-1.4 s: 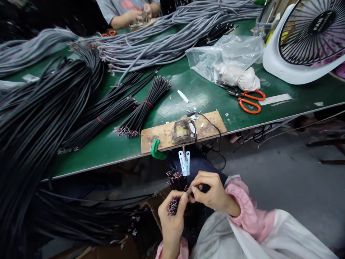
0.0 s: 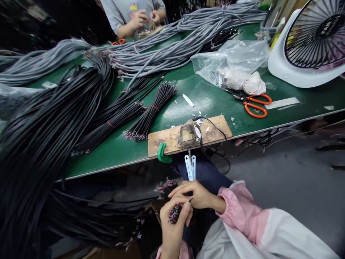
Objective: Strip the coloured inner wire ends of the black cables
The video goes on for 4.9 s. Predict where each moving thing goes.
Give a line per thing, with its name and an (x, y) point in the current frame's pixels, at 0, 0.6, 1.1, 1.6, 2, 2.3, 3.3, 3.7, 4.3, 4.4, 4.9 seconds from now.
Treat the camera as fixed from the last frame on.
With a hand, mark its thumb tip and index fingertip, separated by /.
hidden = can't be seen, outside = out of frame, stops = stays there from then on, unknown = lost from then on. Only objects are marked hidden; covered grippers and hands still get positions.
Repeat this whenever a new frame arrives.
bundle of short black cables: (175, 212) (175, 205) (169, 205) (172, 195) (172, 195) (176, 205) (180, 216) (179, 217) (178, 214) (179, 214) (177, 208)
left hand: (189, 200)/(190, 208) (191, 195)/(193, 203) (190, 193)/(189, 198) (192, 184)/(192, 189) (192, 183)/(192, 189) (195, 194)/(196, 201) (189, 201)/(192, 205) (191, 204)/(193, 208) (192, 201)/(194, 207) (192, 201)/(194, 207) (192, 197)/(193, 207)
right hand: (176, 202)/(172, 203) (190, 194)/(192, 199) (193, 154)/(194, 169) (190, 156)/(183, 171) (199, 153)/(185, 174) (197, 175)/(197, 184) (197, 192)/(194, 191) (195, 199)/(194, 204) (196, 196)/(195, 201) (194, 197)/(192, 198) (190, 193)/(191, 199)

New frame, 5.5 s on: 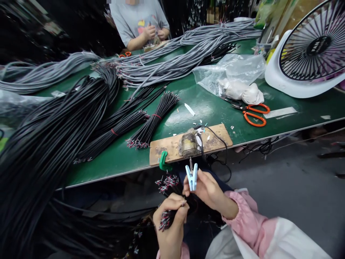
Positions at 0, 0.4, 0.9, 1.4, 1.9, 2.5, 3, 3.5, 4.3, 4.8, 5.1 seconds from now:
bundle of short black cables: (168, 218) (172, 210) (174, 206) (176, 217) (180, 224) (179, 229) stops
left hand: (185, 205)/(183, 211) (191, 198)/(189, 202) (194, 194)/(192, 199) (194, 205)/(195, 210) (189, 212)/(190, 210) (191, 214)/(193, 220) stops
right hand: (196, 172)/(188, 186) (193, 166)/(186, 176) (193, 165)/(188, 179) (198, 189)/(193, 196) (200, 196)/(197, 197) (191, 211)/(188, 213) (194, 205)/(192, 211) (195, 205)/(193, 211) (193, 205)/(194, 213) (197, 206)/(194, 214) (192, 206)/(192, 211)

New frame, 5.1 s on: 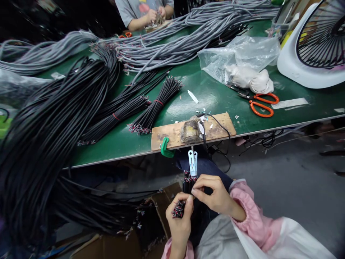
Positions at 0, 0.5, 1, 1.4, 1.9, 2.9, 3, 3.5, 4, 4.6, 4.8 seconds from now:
bundle of short black cables: (179, 208) (180, 207) (174, 206) (178, 203) (177, 197) (174, 189) (175, 189) (177, 201) (180, 203) (175, 204) (175, 205)
left hand: (190, 196)/(192, 204) (191, 194)/(193, 201) (186, 193)/(190, 201) (192, 195)/(193, 203) (193, 190)/(193, 197) (194, 180)/(193, 183) (194, 181)/(193, 184) (196, 192)/(197, 199) (195, 195)/(197, 204) (188, 192)/(192, 202) (187, 193)/(191, 203)
right hand: (192, 191)/(192, 195) (194, 189)/(194, 191) (197, 192)/(194, 194) (184, 184)/(181, 184) (193, 185)/(193, 188) (194, 150)/(185, 166) (198, 150)/(188, 166) (196, 183)/(199, 193) (200, 185)/(199, 201) (196, 190)/(192, 192) (195, 191)/(195, 197)

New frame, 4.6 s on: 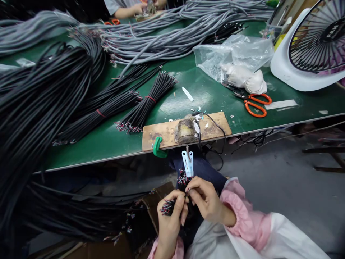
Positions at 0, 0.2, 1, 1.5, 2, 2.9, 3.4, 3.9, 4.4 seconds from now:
right hand: (191, 190)/(186, 193) (190, 192)/(189, 198) (189, 194)/(185, 195) (190, 195)/(185, 196) (189, 197)/(186, 196) (193, 192)/(186, 193) (191, 195)/(184, 195) (191, 197)/(189, 200) (195, 191)/(188, 193)

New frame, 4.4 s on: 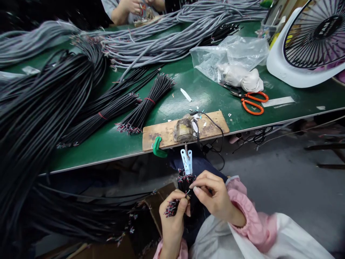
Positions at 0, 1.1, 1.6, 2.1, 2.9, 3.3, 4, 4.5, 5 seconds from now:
bundle of short black cables: (172, 207) (172, 206) (172, 203) (172, 202) (171, 201) (174, 198) (177, 196) (175, 201) (179, 214)
left hand: (186, 197)/(187, 204) (186, 195)/(187, 200) (186, 191)/(186, 184) (186, 190)/(185, 187) (186, 183)/(189, 188) (187, 181)/(191, 185) (189, 180)/(195, 182) (188, 185)/(194, 188) (194, 200)/(198, 210)
right hand: (194, 189)/(188, 191) (187, 194)/(186, 197) (184, 188)/(182, 193) (186, 188)/(183, 191) (194, 148)/(182, 163) (192, 149)/(179, 165) (188, 150)/(176, 167) (199, 157)/(183, 172) (192, 195)/(184, 199)

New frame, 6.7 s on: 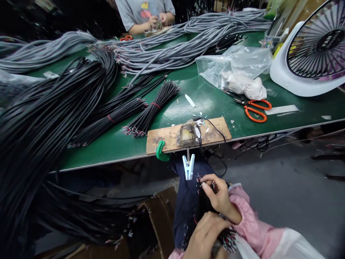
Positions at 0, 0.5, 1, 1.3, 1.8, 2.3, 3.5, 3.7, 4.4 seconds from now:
bundle of short black cables: (217, 227) (196, 224) (171, 207) (171, 206) (175, 206) (171, 202) (165, 195) (166, 202) (168, 202)
left hand: (226, 248)/(232, 229) (210, 221)/(210, 220) (185, 196)/(185, 199) (185, 195)/(186, 203) (189, 197)/(191, 209) (187, 191)/(188, 201) (188, 185)/(188, 194) (189, 191)/(190, 199) (184, 194)/(187, 204)
right hand: (203, 183)/(199, 183) (164, 188)/(159, 185) (188, 193)/(185, 195) (189, 195)/(184, 189) (189, 201)/(188, 201) (189, 189)/(188, 195) (191, 158)/(182, 173) (191, 179)/(186, 186) (189, 193)/(183, 194)

